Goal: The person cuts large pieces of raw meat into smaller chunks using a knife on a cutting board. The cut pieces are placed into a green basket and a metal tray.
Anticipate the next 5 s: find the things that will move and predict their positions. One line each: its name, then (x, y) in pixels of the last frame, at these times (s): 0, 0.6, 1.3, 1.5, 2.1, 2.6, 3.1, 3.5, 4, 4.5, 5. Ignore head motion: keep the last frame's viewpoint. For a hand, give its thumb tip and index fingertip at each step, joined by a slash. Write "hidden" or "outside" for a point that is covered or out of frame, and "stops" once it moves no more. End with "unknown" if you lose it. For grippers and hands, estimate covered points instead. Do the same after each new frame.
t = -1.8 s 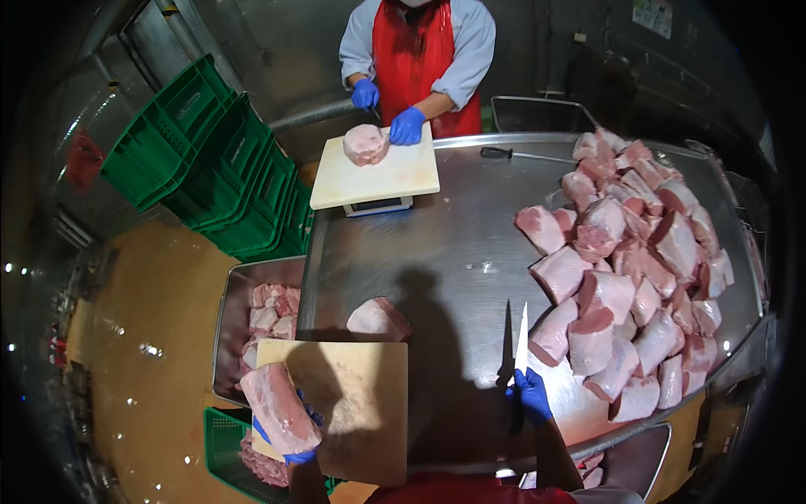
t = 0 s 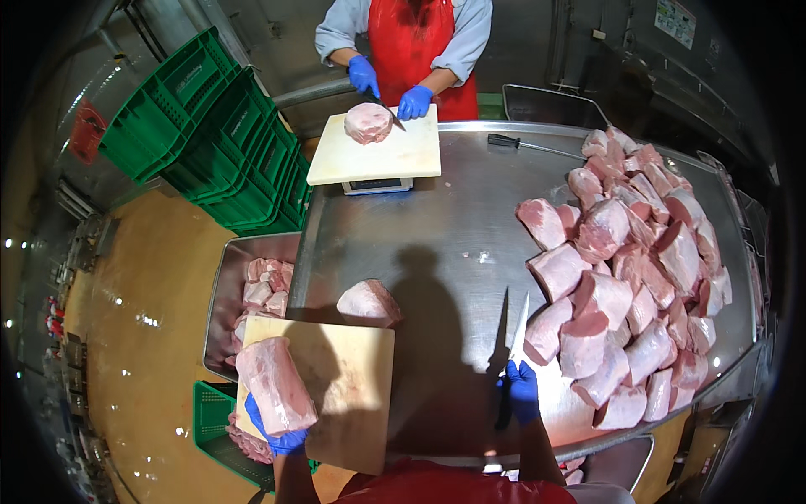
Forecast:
black-handled knife: (515, 353) (511, 443) (475, 486) outside (380, 479) (355, 470) (335, 440) (322, 401) outside outside (563, 485)
thick pork loin chunk: (275, 384) (308, 397) (286, 404) (286, 404) (286, 404) (286, 404) (286, 404) (309, 389) outside hidden hidden
flat pork loin chunk with white fat: (547, 331) (547, 331) (547, 331) (547, 331) (547, 331) (547, 331) (547, 331) (547, 331) (547, 331) (560, 319) (520, 355)
left hand: (257, 391)/(270, 374) (296, 407)/(309, 390) (196, 402)/(192, 390) (194, 412)/(190, 402) (206, 424)/(204, 415) (226, 429)/(225, 420) (252, 416)/(251, 407) (293, 399)/(300, 383) (447, 428)/(465, 391) (552, 347)/(548, 305) (500, 366)/(514, 350)
right hand: (511, 363)/(505, 370) (506, 447)/(496, 453) (466, 488)/(471, 481) outside/(428, 500) (373, 481)/(377, 466) (351, 476)/(355, 469) (332, 445)/(337, 441) (319, 402)/(315, 400) outside outside (559, 483)/(557, 478)

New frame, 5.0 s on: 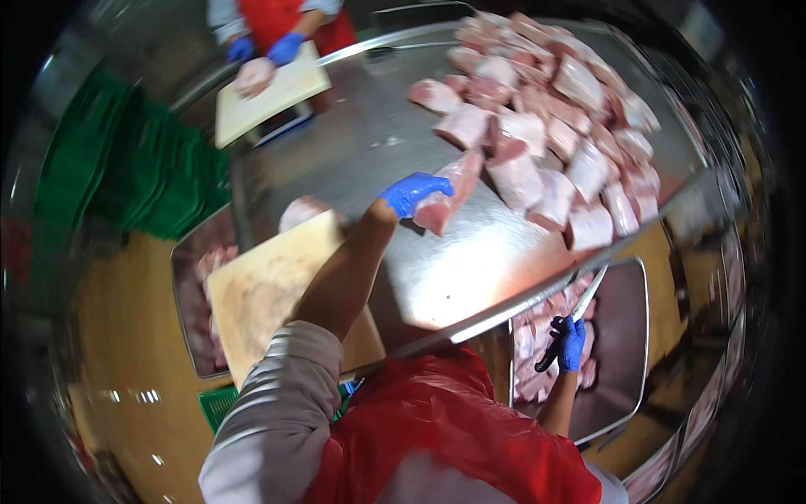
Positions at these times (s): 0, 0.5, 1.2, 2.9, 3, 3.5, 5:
black-handled knife: (574, 319) (505, 268) (419, 288) (278, 371) (335, 371) (305, 356) (361, 348)
flat pork loin chunk with white fat: (451, 192) (252, 354) (225, 397) stops
left hand: (438, 209)/(445, 194) (239, 313)/(246, 290) (204, 382)/(199, 366) (266, 380)/(262, 382) (260, 387)/(255, 387) (253, 360)/(230, 351) (270, 379)/(270, 384)
right hand: (569, 317)/(565, 315) (501, 272)/(493, 273) (413, 292)/(413, 293) (302, 383)/(298, 373) (355, 380)/(347, 369) (309, 371)/(321, 366) (381, 355)/(374, 346)

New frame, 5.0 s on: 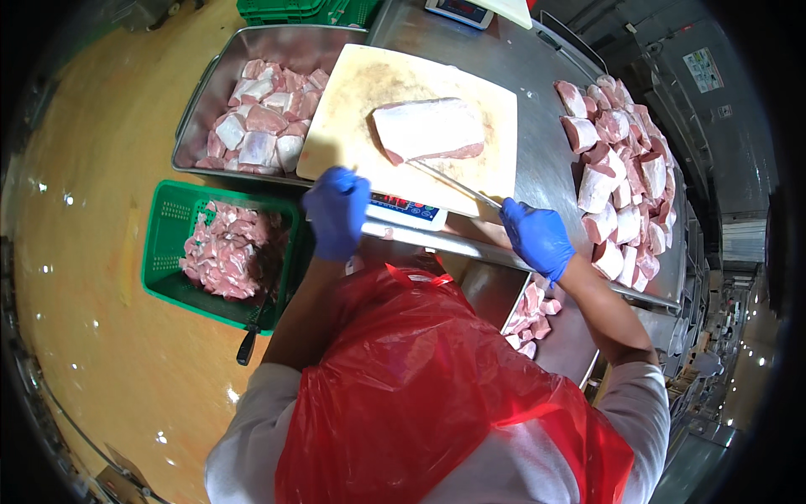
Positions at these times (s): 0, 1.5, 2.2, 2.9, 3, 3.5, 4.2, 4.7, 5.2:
black-handled knife: (494, 204) (432, 169) (440, 153) (571, 163) (565, 151) (465, 107) (564, 263) (549, 343) (579, 268)
long rounded pork loin chunk: (596, 188) (596, 188) (596, 188) (596, 188) (596, 188) (596, 188) (596, 188) (581, 186) (574, 194)
thin meat trimming: hidden (393, 156) (416, 161) (216, 260) hidden hidden hidden hidden hidden
left hand: (352, 178)/(346, 183) (383, 162)/(378, 167) (412, 180)/(415, 178) (225, 266)/(217, 250) (218, 217)/(207, 198) (382, 128)/(381, 110) (561, 78)/(557, 60) (577, 186)/(594, 159) (574, 191)/(576, 172)
right hand: (511, 221)/(509, 209) (453, 190)/(451, 175) (451, 169)/(451, 158) (562, 173)/(559, 175) (554, 159)/(549, 162) (456, 95)/(444, 100) (560, 265)/(551, 267) (548, 341)/(540, 342) (576, 274)/(569, 273)

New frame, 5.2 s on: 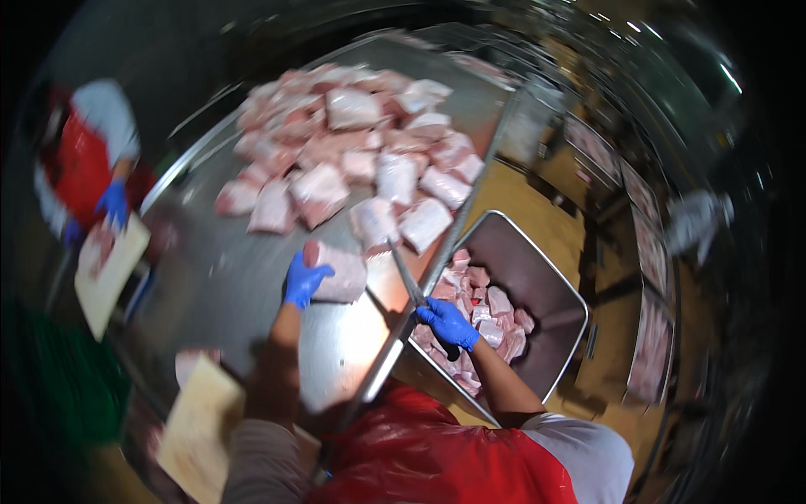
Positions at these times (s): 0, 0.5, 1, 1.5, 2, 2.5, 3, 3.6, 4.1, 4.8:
black-handled knife: (418, 300) (371, 336) (257, 457) (286, 434) (248, 482) (299, 392) (239, 445) (237, 495) (311, 455) (312, 424)
long rounded pork loin chunk: (335, 272) (209, 455) (218, 475) stops
small meat trimming: hidden hidden hidden (254, 489) (252, 482) outside hidden hidden hidden hidden
small meat trimming: hidden hidden hidden hidden hidden hidden hidden hidden (259, 501) outside
left hand: (332, 271)/(315, 249) (215, 462)/(213, 450) (252, 501)/(241, 501) (260, 497)/(257, 502) (265, 485)/(262, 491) outside (196, 461)/(179, 450) (252, 500)/(254, 503) outside outside
right hand: (422, 311)/(419, 313) (371, 344)/(371, 348) (270, 463)/(271, 453) (295, 435)/(287, 429) (262, 483)/(251, 478) (305, 394)/(305, 387) (231, 443)/(236, 448) (252, 501)/(251, 490) (328, 455)/(321, 453) (320, 426)/(320, 419)

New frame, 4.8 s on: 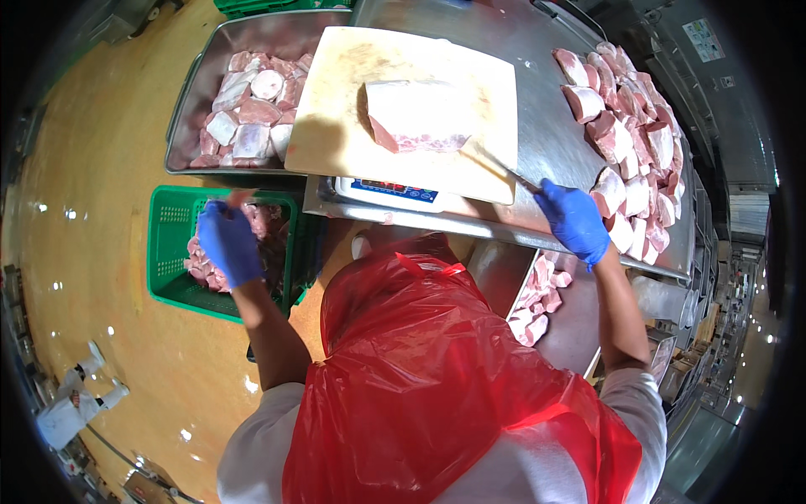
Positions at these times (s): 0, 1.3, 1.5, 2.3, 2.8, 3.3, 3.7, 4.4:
black-handled knife: (531, 186) (493, 189) (509, 158) (489, 171) (462, 176) (399, 145) (472, 190) (553, 168)
left hand: (238, 203)/(232, 202) (356, 133)/(354, 129) (404, 138)/(400, 129) (358, 148)/(353, 152) (335, 153)/(331, 157) (354, 146)/(348, 135) (350, 146)/(343, 148) (227, 134)/(220, 116)
right hand: (539, 195)/(540, 193) (498, 202)/(505, 199) (507, 180)/(513, 181) (500, 192)/(502, 174) (481, 199)/(481, 185) (421, 176)/(427, 165) (483, 207)/(485, 191) (547, 178)/(539, 187)

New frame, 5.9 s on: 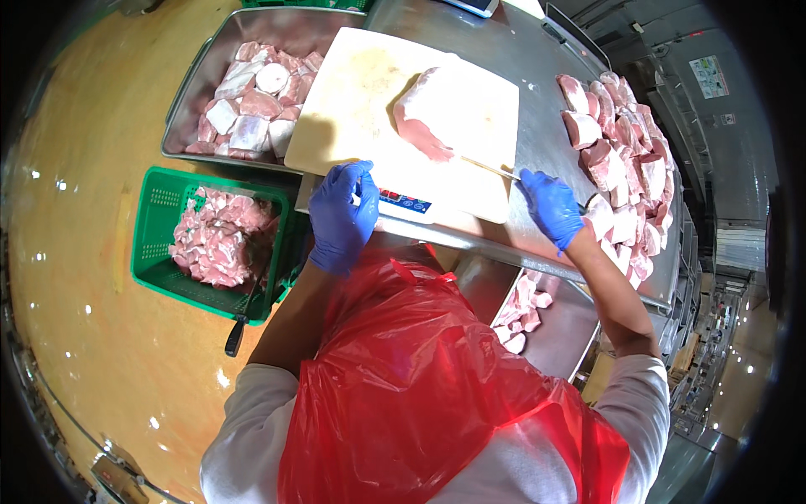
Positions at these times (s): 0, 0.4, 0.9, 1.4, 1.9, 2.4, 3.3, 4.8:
black-handled knife: (514, 178) (512, 137) (431, 125) (436, 151) (392, 119) (509, 207) (415, 126) (498, 159)
long rounded pork loin chunk: (437, 113) (432, 97) (417, 84) (417, 84) (417, 84) (417, 84) (423, 103) (416, 98)
small meat trimming: hidden hidden hidden (379, 112) (373, 122) (215, 216) hidden hidden
left hand: (374, 181)/(376, 167) (436, 150)/(438, 146) (383, 108)/(378, 105) (376, 115)/(371, 120) (372, 136)/(362, 140) (223, 218)/(217, 209) (431, 87)/(445, 72) (205, 197)/(190, 186)
right hand: (519, 184)/(523, 180) (511, 151)/(514, 153) (437, 147)/(443, 141) (451, 175)/(455, 161) (402, 148)/(412, 139) (511, 225)/(520, 223) (428, 155)/(433, 147) (490, 182)/(496, 178)

